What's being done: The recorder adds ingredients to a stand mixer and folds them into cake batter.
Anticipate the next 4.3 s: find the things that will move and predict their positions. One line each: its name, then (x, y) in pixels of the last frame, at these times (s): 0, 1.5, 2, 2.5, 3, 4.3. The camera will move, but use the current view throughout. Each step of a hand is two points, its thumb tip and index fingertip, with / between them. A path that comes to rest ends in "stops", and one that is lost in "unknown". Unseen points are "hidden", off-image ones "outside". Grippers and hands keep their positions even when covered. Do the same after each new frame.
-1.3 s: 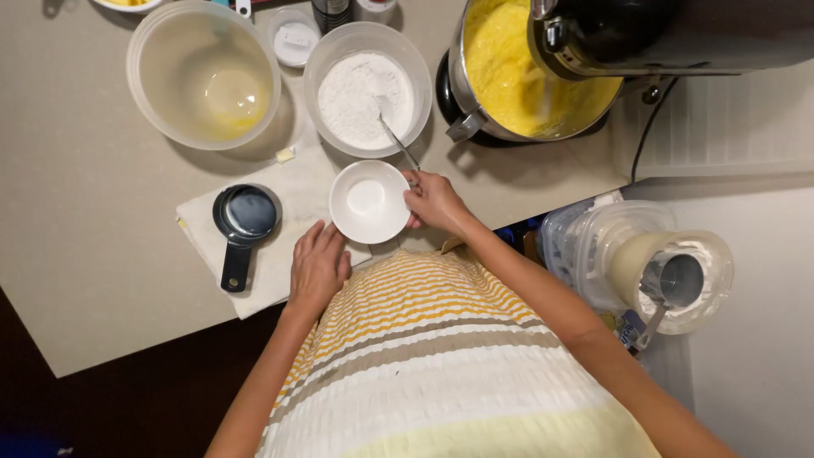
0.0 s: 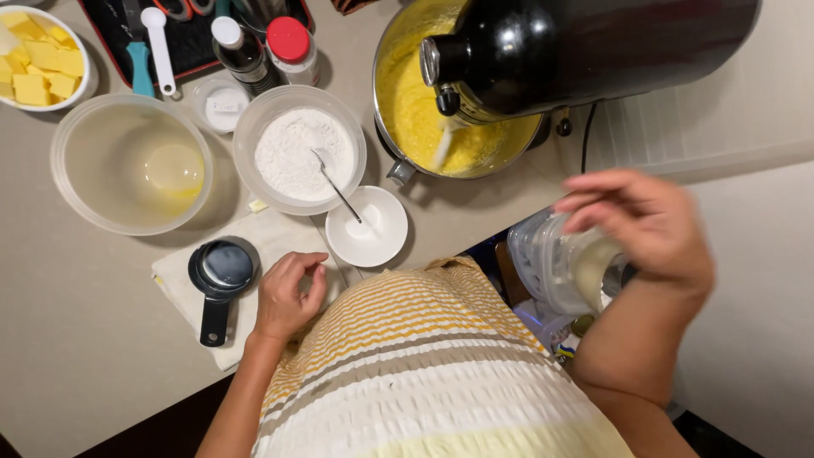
clear plastic bowl of flour: (300, 150) (314, 151) (295, 203) (295, 225) (299, 207) (366, 221)
metal spoon: (336, 186) (349, 188) (361, 246) (361, 246) (370, 250) (434, 230)
left hand: (319, 267)/(320, 260) (296, 199)/(283, 172) (281, 265)/(271, 238) (240, 314)/(257, 243) (262, 294)/(276, 229) (310, 288)/(321, 222)
right hand: (593, 208)/(576, 183) (360, 225)/(355, 195) (491, 232)/(455, 184) (371, 229)/(338, 183) (400, 335)/(389, 267) (498, 234)/(480, 233)

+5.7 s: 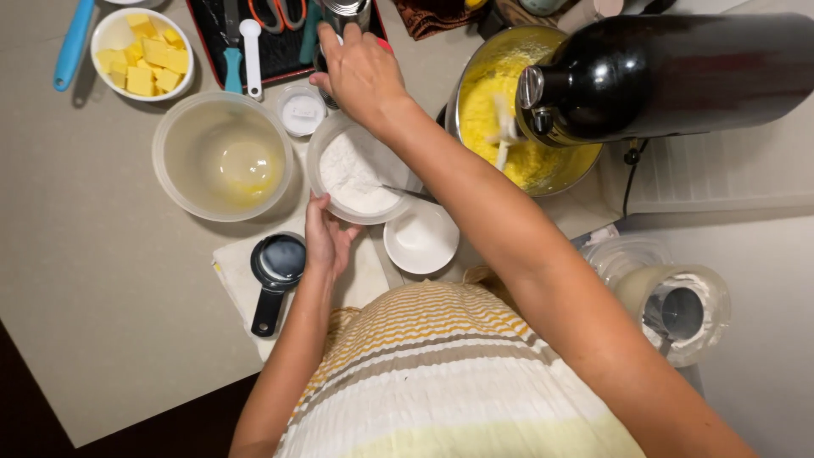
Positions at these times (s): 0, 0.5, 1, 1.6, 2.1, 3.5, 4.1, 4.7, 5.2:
dark extract bottle: (328, 79) (315, 73) (343, 221) (408, 157) (410, 146) (422, 240) (319, 77) (323, 61) (341, 73)
white bottle cap: (327, 42) (305, 33) (407, 221) (798, 277) (775, 278) (475, 231) (323, 49) (319, 36) (335, 47)
left hand: (324, 197)/(331, 176) (331, 145)/(269, 99) (377, 255)/(386, 209) (414, 185)/(417, 130) (399, 171)/(411, 120) (406, 278)/(440, 230) (354, 83)/(313, 41) (348, 90)/(319, 43) (350, 220)/(306, 194)
right hand: (314, 77)/(321, 17) (297, 44)/(315, 7) (389, 259)/(402, 196) (775, 290)/(808, 269) (749, 282)/(781, 262) (486, 274)/(461, 243) (381, 139)/(427, 115) (427, 242)/(445, 197) (410, 203)/(408, 180)

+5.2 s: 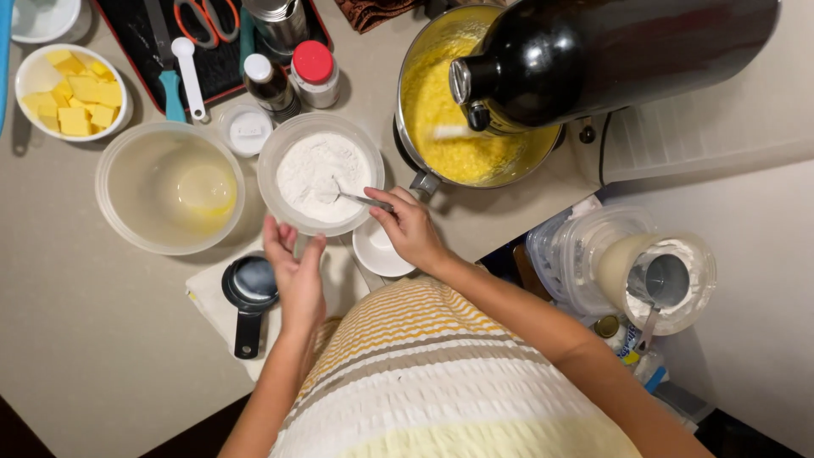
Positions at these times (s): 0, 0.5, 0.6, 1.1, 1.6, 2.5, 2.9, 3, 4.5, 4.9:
clear plastic bowl of flour: (320, 174) (322, 174) (320, 172) (324, 209) (342, 248) (369, 214) (366, 212) (366, 209) (350, 210) (357, 217)
metal spoon: (357, 198) (357, 200) (356, 200) (385, 224) (412, 245) (435, 239) (474, 223) (499, 213) (514, 185) (436, 214)
left hand: (316, 236)/(268, 216) (307, 206)/(295, 190) (305, 209)/(295, 191) (292, 249)/(287, 220) (265, 305)/(304, 259) (321, 279)/(309, 212) (316, 274)/(317, 215) (313, 270)/(314, 216) (315, 266)/(279, 198) (314, 274)/(295, 209)
right hand: (374, 210)/(369, 187) (367, 211)/(361, 194) (369, 211)/(362, 195) (388, 230)/(382, 183) (432, 238)/(409, 181) (477, 244)/(463, 243) (538, 241)/(518, 233) (568, 233)/(545, 224) (584, 199)/(565, 191) (480, 248)/(477, 234)

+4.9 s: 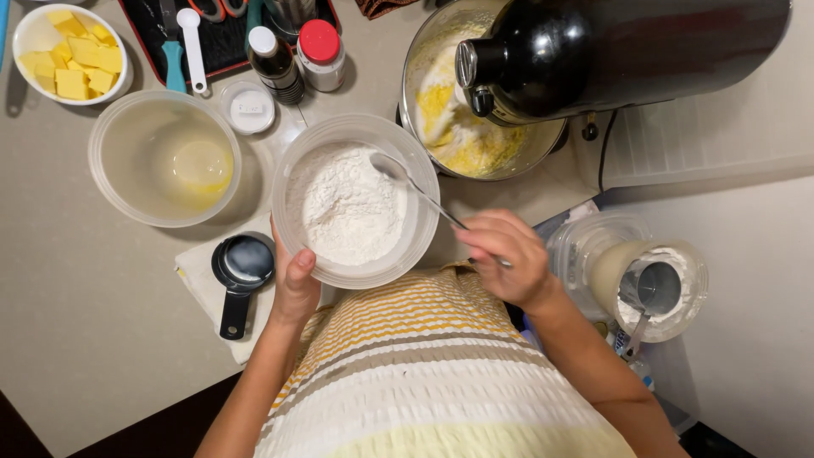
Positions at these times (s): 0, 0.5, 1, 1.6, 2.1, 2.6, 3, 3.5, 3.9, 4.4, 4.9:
metal spoon: (435, 206) (381, 253) (359, 250) (407, 207) (384, 203) (405, 211) (403, 190) (448, 196) (478, 199) (543, 185) (521, 181)
left hand: (307, 258)/(292, 192) (296, 260)/(294, 190) (302, 254)/(293, 179) (298, 251)/(271, 180) (306, 249)/(281, 178) (307, 254)/(287, 184) (315, 257)/(294, 184) (321, 250)/(294, 180) (326, 247)/(304, 178) (317, 247)/(299, 186) (315, 247)/(297, 185)
right hand: (477, 243)/(475, 229) (419, 299)/(410, 279) (397, 289)/(385, 273) (452, 228)/(445, 222) (420, 239)/(414, 228) (430, 242)/(422, 231) (445, 232)/(438, 222) (494, 201)/(478, 199) (547, 210)/(529, 207) (613, 202)/(592, 195) (563, 202)/(551, 195)

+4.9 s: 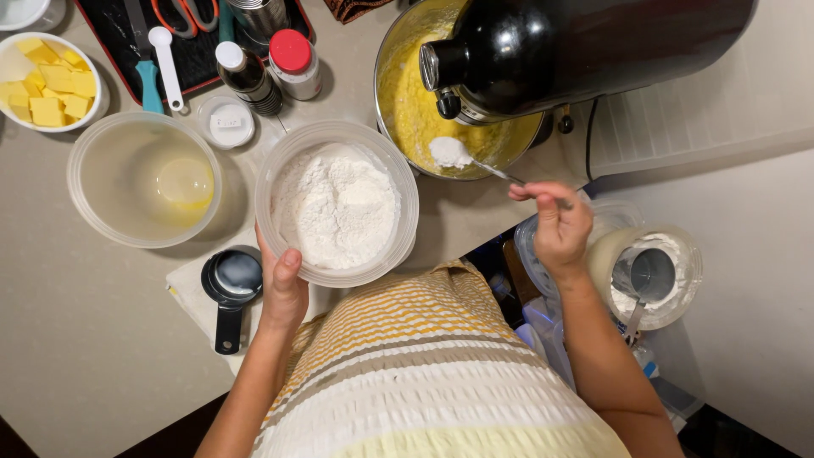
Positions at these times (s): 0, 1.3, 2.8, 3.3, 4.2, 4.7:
metal spoon: (500, 174) (427, 204) (483, 173) (487, 176) (386, 222) (429, 199)
left hand: (293, 257)/(274, 195) (299, 259)/(275, 187) (272, 255)/(274, 203) (274, 257)/(265, 200) (299, 263)/(276, 194) (294, 260)/(284, 195)
right hand: (542, 193)/(531, 186) (471, 200)/(453, 199) (537, 184)/(521, 177) (549, 184)/(531, 179) (425, 224)/(412, 223) (493, 203)/(473, 200)

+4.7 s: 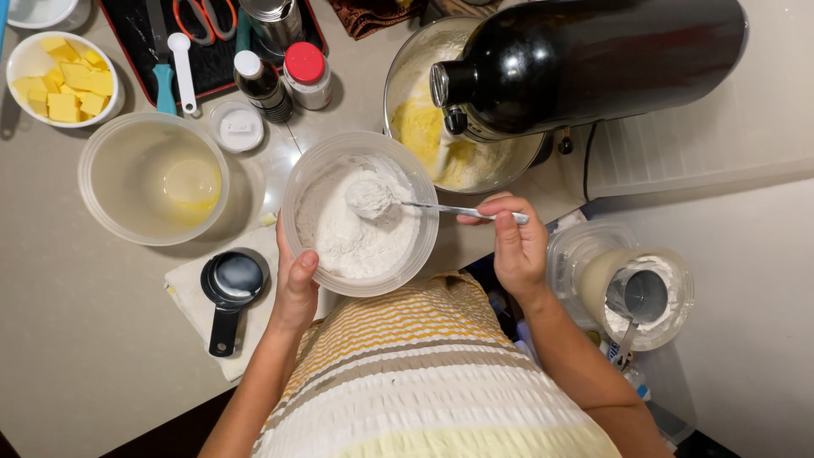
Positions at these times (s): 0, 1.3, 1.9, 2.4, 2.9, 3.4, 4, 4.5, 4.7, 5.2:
clear plastic bowl of flour: (360, 214) (342, 210) (355, 217) (358, 215) (366, 210) (352, 210) (340, 210) (340, 213) (345, 214) (353, 214)
metal spoon: (440, 207) (483, 183) (404, 195) (417, 215) (431, 209) (487, 187) (481, 183) (493, 199) (423, 215) (418, 219)
left hand: (308, 259)/(298, 197) (294, 255)/(279, 196) (311, 264)/(279, 194) (315, 261)/(285, 191) (317, 257)/(296, 185) (301, 255)/(287, 191) (292, 257)/(279, 195) (294, 258)/(273, 194) (299, 261)/(275, 194) (309, 262)/(278, 193)
right hand: (502, 214)/(482, 210) (545, 195)/(529, 190) (442, 224)/(437, 217) (470, 220)/(455, 216) (484, 218)/(470, 214) (563, 202)/(544, 195) (537, 191)/(522, 188) (563, 216)/(546, 209) (474, 246)/(471, 234) (467, 224)/(454, 222)

